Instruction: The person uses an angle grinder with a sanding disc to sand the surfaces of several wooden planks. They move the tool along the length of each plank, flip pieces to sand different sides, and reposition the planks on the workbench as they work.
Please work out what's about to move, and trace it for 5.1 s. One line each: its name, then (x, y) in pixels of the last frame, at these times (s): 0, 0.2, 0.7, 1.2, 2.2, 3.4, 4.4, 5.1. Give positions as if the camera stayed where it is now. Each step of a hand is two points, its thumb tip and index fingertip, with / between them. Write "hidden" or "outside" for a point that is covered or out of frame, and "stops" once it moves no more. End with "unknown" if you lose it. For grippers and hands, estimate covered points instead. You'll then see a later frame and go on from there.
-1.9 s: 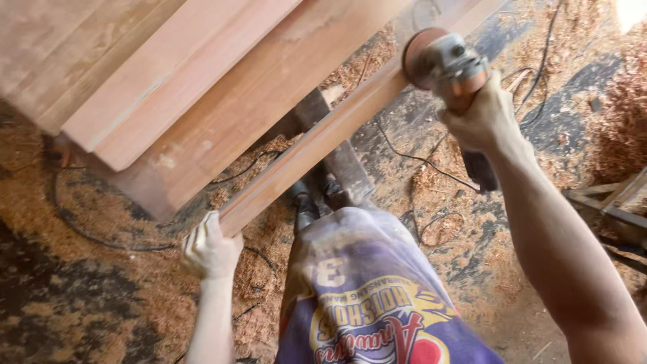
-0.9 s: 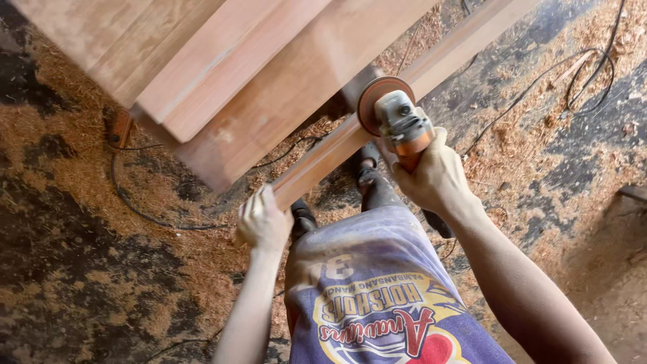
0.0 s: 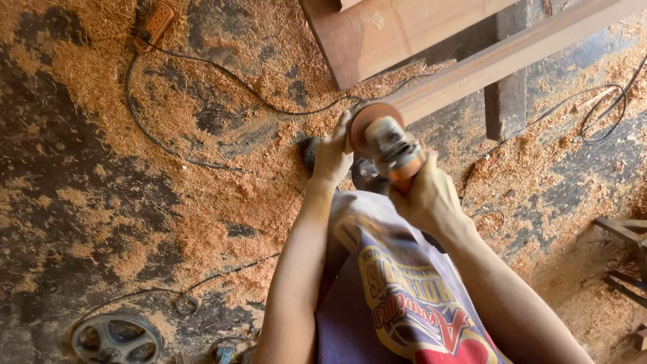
orange and grey angle grinder: (398, 164) (388, 173) (531, 114) (404, 170) (439, 154) outside (604, 189) (580, 170)
long narrow wooden plank with mitred end: (495, 63) (496, 65) (479, 73) (491, 68) (488, 72) (507, 35) outside outside
left hand: (354, 142)/(350, 112) (351, 143)/(345, 113) (344, 135)/(347, 115) (344, 144)/(342, 114) (337, 143)/(343, 121) (357, 141)/(335, 124) (363, 101)/(366, 74) (335, 125)/(337, 88)
right hand: (394, 186)/(421, 161) (394, 196)/(417, 167) (503, 139)/(543, 112) (411, 194)/(433, 166) (445, 180)/(466, 150) outside (613, 186)/(593, 174) (585, 165)/(565, 159)

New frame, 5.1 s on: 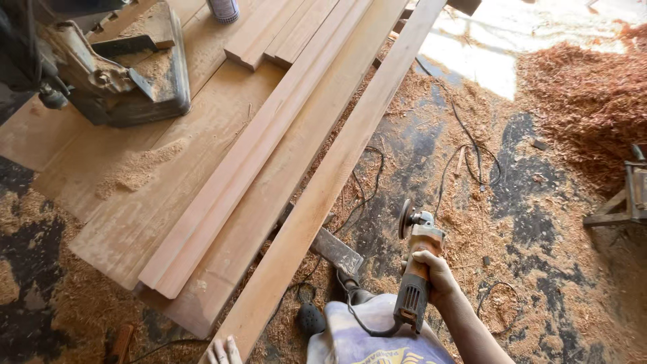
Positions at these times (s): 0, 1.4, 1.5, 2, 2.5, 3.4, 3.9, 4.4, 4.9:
orange and grey angle grinder: (421, 257) (389, 217) (369, 230) (293, 299) (276, 317) (281, 303) (281, 330) (303, 298) (311, 286)
long narrow wooden plank with mitred end: (334, 172) (300, 203) (297, 207) (278, 229) (283, 225) (289, 225) (288, 232) (293, 228) (295, 231)
left hand: (242, 350)/(228, 323) (242, 326)/(205, 332) (238, 326)/(208, 330) (237, 313)/(210, 303) (235, 319)/(212, 304) (237, 321)/(212, 310) (232, 327)/(211, 313) stops
right hand: (416, 254)/(409, 255) (387, 225)/(381, 216) (366, 239)/(361, 228) (294, 324)/(296, 300) (282, 337)/(280, 303) (284, 327)/(285, 294) (288, 351)/(288, 314) (299, 322)/(305, 288) (304, 311)/(314, 279)

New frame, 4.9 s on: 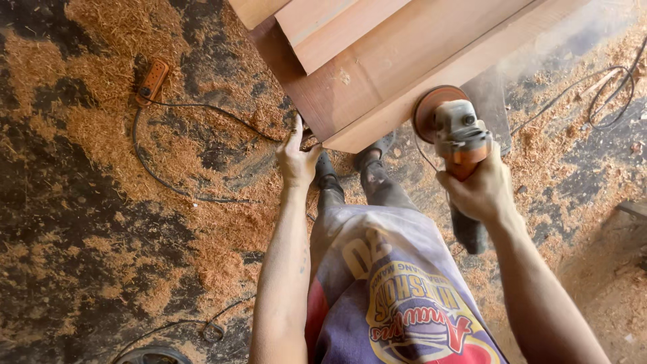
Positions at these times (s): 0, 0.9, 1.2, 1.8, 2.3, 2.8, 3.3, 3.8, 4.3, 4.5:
orange and grey angle grinder: (463, 154) (367, 182) (460, 162) (428, 154) (586, 64) outside (465, 108) (594, 47) outside outside
long narrow wooden plank with mitred end: (465, 69) (460, 74) (457, 70) (499, 47) (481, 57) (481, 52) (501, 35) (484, 42) outside outside
left hand: (327, 139)/(294, 112) (329, 141)/(297, 112) (325, 141)/(305, 111) (370, 154)/(321, 91) (396, 137)/(362, 80) (370, 138)/(343, 92) (382, 132)/(345, 78) (381, 130)/(345, 80) (479, 72)/(446, 6) (464, 74)/(437, 14)
right hand: (438, 175)/(469, 147) (377, 204)/(395, 172) (445, 183)/(472, 152) (426, 177)/(447, 146) (565, 90)/(598, 54) outside (471, 133)/(489, 99) (581, 74)/(608, 38) outside outside

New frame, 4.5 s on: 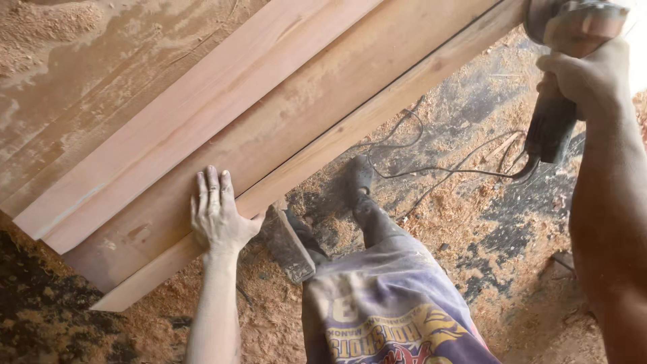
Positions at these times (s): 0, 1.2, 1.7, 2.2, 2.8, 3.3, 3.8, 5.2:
orange and grey angle grinder: (572, 56) (511, 77) outside outside (396, 147) (582, 45) outside outside
long narrow wooden plank with mitred end: (354, 127) (368, 114) (410, 89) (388, 103) (400, 91) (425, 70) (489, 23) outside
left hand: (266, 208)/(223, 168) (282, 202)/(235, 156) (373, 131)/(324, 77) (340, 117)/(308, 93) (280, 119)/(264, 102) (417, 88)/(387, 46) (483, 44)/outside (516, 31)/outside
right hand: (537, 63)/(554, 36) (490, 103)/(511, 69) (603, 27)/outside (593, 15)/outside (410, 169)/(424, 141) (566, 71)/(594, 40) outside outside

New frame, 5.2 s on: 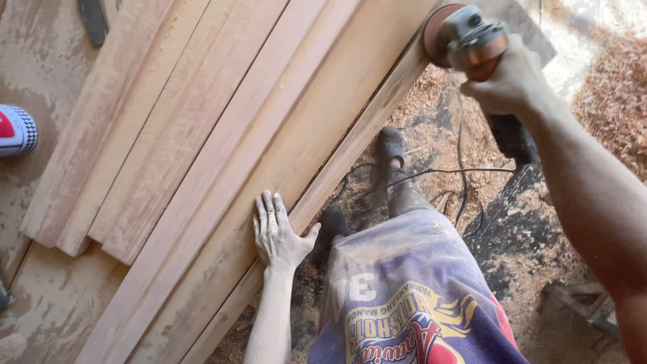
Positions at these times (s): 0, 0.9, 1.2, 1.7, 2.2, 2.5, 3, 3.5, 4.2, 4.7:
orange and grey angle grinder: (483, 66) (410, 136) (378, 175) outside outside outside (512, 12) outside outside outside
long narrow wooden plank with mitred end: (321, 190) (331, 170) (320, 188) (360, 138) (391, 94) (384, 99) (394, 85) (418, 56) (399, 76) (413, 59)
left hand: (316, 226)/(272, 194) (326, 205)/(278, 172) (331, 200)/(273, 171) (364, 166)/(313, 131) (381, 123)/(346, 89) (377, 124)/(343, 88) (375, 126)/(350, 91) (363, 146)/(341, 112) (353, 153)/(334, 120) (352, 159)/(328, 122)
right hand: (466, 92)/(491, 54) (411, 161)/(432, 128) (391, 195)/(400, 161) (532, 22)/outside outside (529, 10)/outside (524, 42)/(526, 10) outside outside outside

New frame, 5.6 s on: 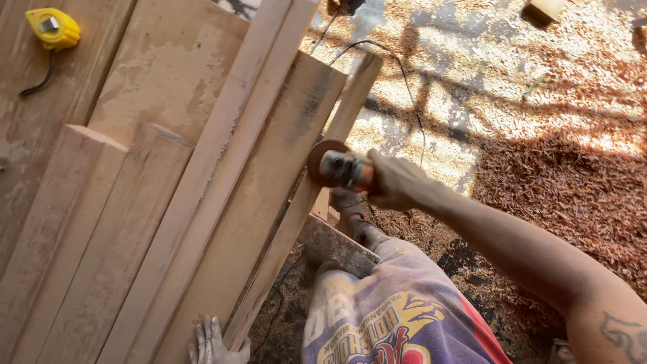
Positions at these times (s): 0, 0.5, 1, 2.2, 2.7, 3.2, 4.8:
orange and grey angle grinder: (357, 174) (466, 89) (477, 230) (469, 290) (447, 278) (452, 278) (438, 43)
long narrow wooden plank with mitred end: (291, 227) (288, 251) (284, 290) (274, 266) (271, 272) (269, 278) (277, 154)
left hand: (243, 336)/(214, 314) (262, 331)/(226, 315) (275, 336)/(253, 318) outside unknown
right hand: (374, 194)/(371, 169) (442, 100)/(452, 72) (459, 234)/(475, 214) (450, 296)/(462, 272) (428, 285)/(442, 268) (434, 285)/(445, 268) (453, 55)/(422, 20)

